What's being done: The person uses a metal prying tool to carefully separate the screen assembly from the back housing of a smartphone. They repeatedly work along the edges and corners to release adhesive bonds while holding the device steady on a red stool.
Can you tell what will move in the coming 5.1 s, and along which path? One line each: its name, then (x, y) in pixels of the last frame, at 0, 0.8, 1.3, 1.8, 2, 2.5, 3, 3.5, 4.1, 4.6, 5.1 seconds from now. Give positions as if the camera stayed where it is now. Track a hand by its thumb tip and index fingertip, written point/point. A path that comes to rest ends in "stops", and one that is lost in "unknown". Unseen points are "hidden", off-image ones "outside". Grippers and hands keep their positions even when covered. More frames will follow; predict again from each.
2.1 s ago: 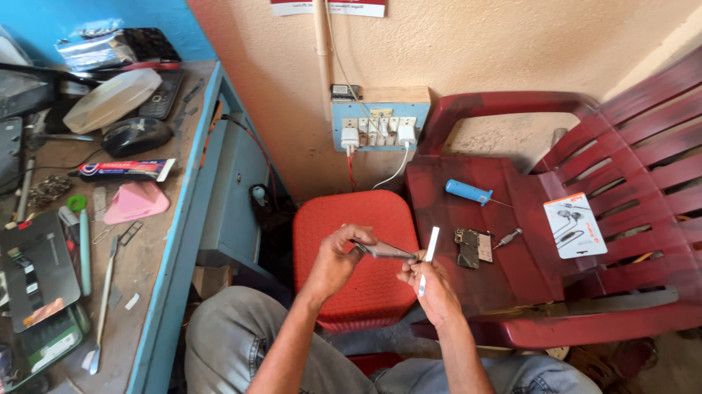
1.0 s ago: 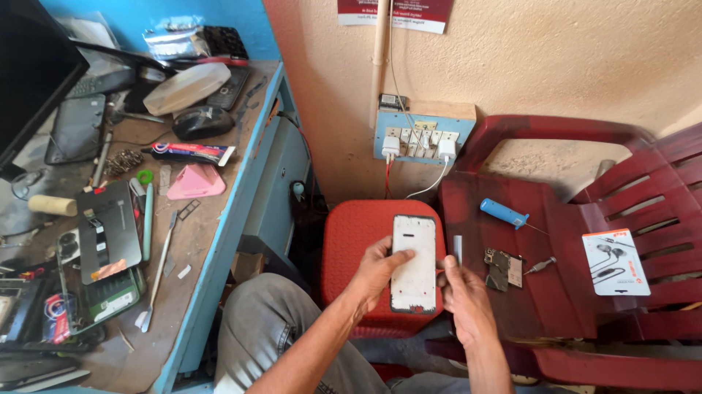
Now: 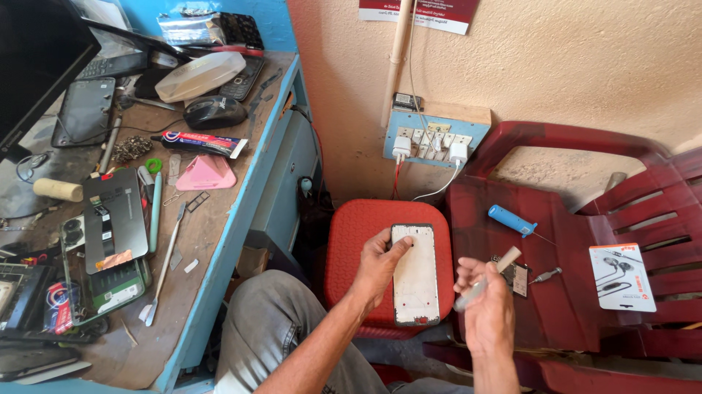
smartphone frame with pale backplate: (415, 274) (418, 291) (417, 291) (418, 291) (415, 291) (414, 291) (415, 290) (417, 288) (411, 288) stops
flat metal prying tool: (487, 279) (423, 287) (425, 286) (447, 287) (434, 286) (436, 285) (439, 286) (419, 285) (428, 280) (438, 281) (426, 283)
left hand: (409, 239)/(415, 236) (408, 260)/(415, 256) (411, 259)/(418, 256) (413, 258)/(419, 254) (412, 257)/(419, 254) stops
right hand: (492, 265)/(468, 270) (410, 275)/(414, 260) (414, 273)/(417, 257) (436, 268)/(440, 253) (426, 270)/(431, 254) (424, 268)/(429, 252) (430, 266)/(434, 250) (406, 270)/(410, 256) (414, 269)/(417, 253) (428, 266)/(431, 251) (420, 266)/(425, 251)

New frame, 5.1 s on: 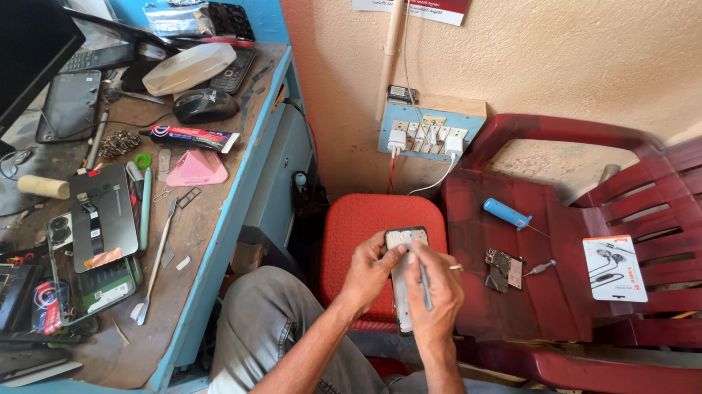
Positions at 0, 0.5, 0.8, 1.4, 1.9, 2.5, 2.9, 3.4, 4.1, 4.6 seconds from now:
flat metal prying tool: (422, 276) (433, 273) (436, 273) (434, 274) (407, 275) (416, 274) (419, 273) (419, 273) (445, 274) (431, 273)
right hand: (416, 259)/(421, 243) (424, 256)/(428, 241) (426, 256)/(430, 241) (422, 257)/(427, 242) (398, 263)/(400, 247) (403, 260)/(405, 245) (407, 257)/(411, 244) (407, 259)/(410, 244) (436, 255)/(438, 243) (424, 254)/(428, 241)

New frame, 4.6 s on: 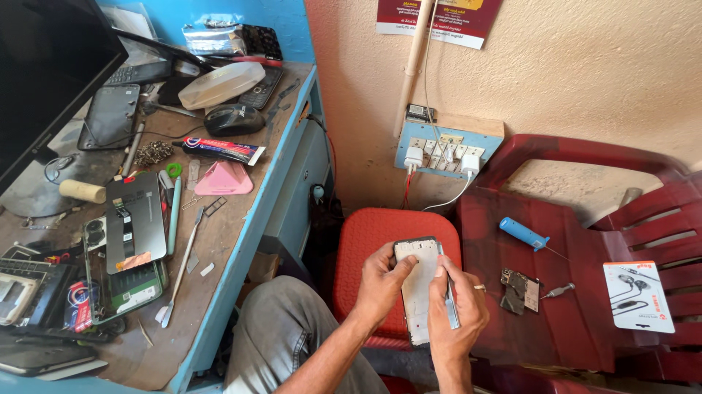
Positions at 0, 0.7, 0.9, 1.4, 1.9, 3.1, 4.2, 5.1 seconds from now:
smartphone frame with pale backplate: (421, 290) (422, 290) (421, 291) (421, 292) (420, 288) (419, 293) (417, 290) (451, 270)
flat metal prying tool: (449, 290) (447, 288) (445, 287) (445, 288) (427, 287) (436, 290) (466, 292) (432, 295)
right hand: (441, 270)/(445, 258) (439, 269)/(445, 255) (438, 267)/(443, 254) (437, 267)/(443, 253) (417, 273)/(422, 257) (423, 270)/(425, 255) (454, 275)/(457, 261) (422, 280)/(425, 264)

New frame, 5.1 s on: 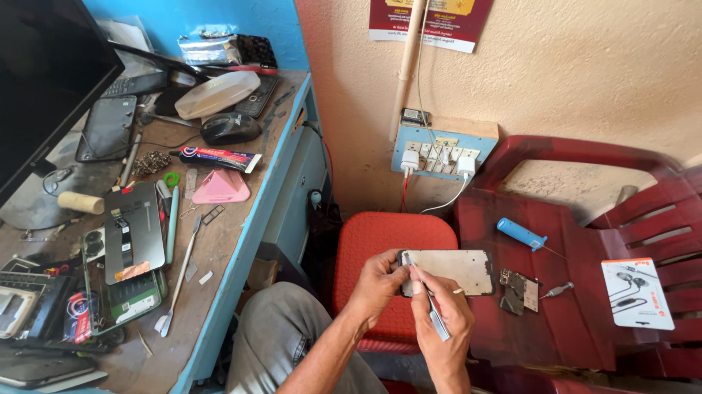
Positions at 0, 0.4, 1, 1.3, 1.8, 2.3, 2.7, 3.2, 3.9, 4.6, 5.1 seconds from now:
flat metal prying tool: (427, 298) (425, 292) (427, 294) (429, 295) (430, 296) (430, 295) (436, 295) (440, 296) (455, 295) (434, 294) (440, 296)
right hand: (416, 283)/(419, 267) (415, 282)/(416, 265) (417, 282)/(418, 265) (419, 282)/(420, 265) (420, 283)/(422, 266) (419, 283)/(421, 266) (424, 282)/(427, 266) (429, 282)/(433, 266) (445, 283)/(450, 265) (422, 282)/(428, 265) (429, 281)/(434, 267)

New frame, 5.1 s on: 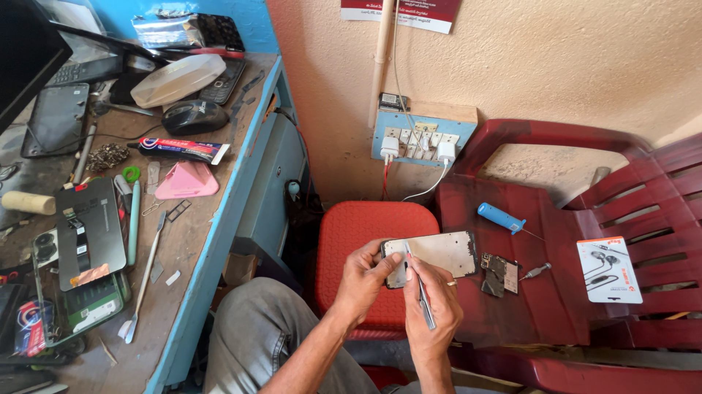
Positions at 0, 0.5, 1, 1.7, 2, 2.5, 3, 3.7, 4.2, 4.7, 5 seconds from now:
smartphone frame with pale backplate: (429, 258) (422, 257) (421, 259) (420, 255) (422, 255) (420, 253) (421, 256) (398, 223) (402, 223) (423, 248) (436, 264)
flat metal prying tool: (420, 287) (401, 287) (409, 287) (402, 287) (401, 287) (402, 284) (442, 286) (455, 311) (458, 300) (474, 284) (437, 294)
left hand: (398, 254)/(404, 246) (394, 254)/(399, 247) (392, 256)/(399, 248) (392, 255)/(399, 247) (392, 253)/(398, 248) (392, 254)/(397, 246) (391, 253)/(396, 242) (373, 238)/(357, 213) (376, 237)/(362, 213) (395, 252)/(390, 229) (403, 264)/(403, 243)
right hand: (409, 273)/(414, 258) (397, 279)/(399, 261) (404, 281)/(405, 262) (400, 280)/(399, 260) (396, 279)/(396, 263) (398, 276)/(399, 257) (432, 273)/(434, 258) (449, 304)/(448, 300) (443, 301)/(445, 292) (466, 276)/(471, 275) (423, 283)/(430, 273)

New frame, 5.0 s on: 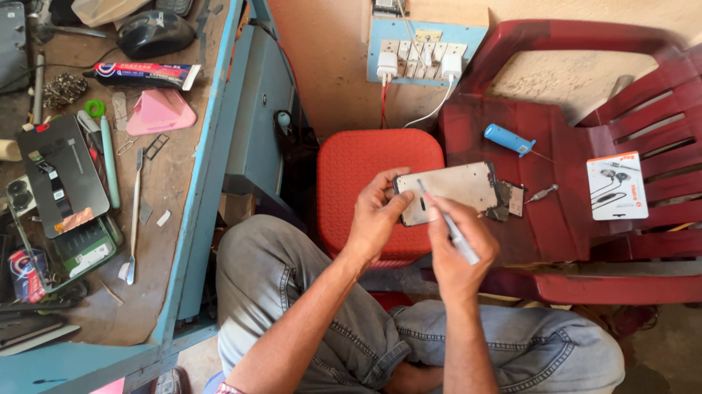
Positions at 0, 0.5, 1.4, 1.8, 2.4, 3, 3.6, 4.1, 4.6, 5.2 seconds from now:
smartphone frame with pale backplate: (445, 193) (448, 194) (451, 193) (451, 194) (451, 194) (450, 195) (450, 195) (451, 196) (431, 195) (434, 192)
flat metal prying tool: (448, 222) (446, 221) (428, 225) (430, 225) (425, 226) (440, 223) (421, 229) (464, 226) (359, 247) (443, 222)
left hand: (408, 194)/(409, 172) (411, 196)/(415, 176) (412, 196)/(416, 173) (412, 197)/(416, 174) (410, 196)/(415, 174) (411, 198)/(414, 176) (411, 198)/(415, 174) (413, 199)/(414, 176) (391, 196)/(393, 174) (399, 188)/(407, 181)
right hand: (433, 211)/(441, 200) (430, 207)/(437, 193) (416, 212)/(422, 199) (416, 212)/(422, 198) (411, 213)/(418, 200) (427, 207)/(432, 195) (412, 216)/(418, 202) (455, 214)/(458, 203) (359, 230)/(358, 220) (429, 205)/(427, 190)

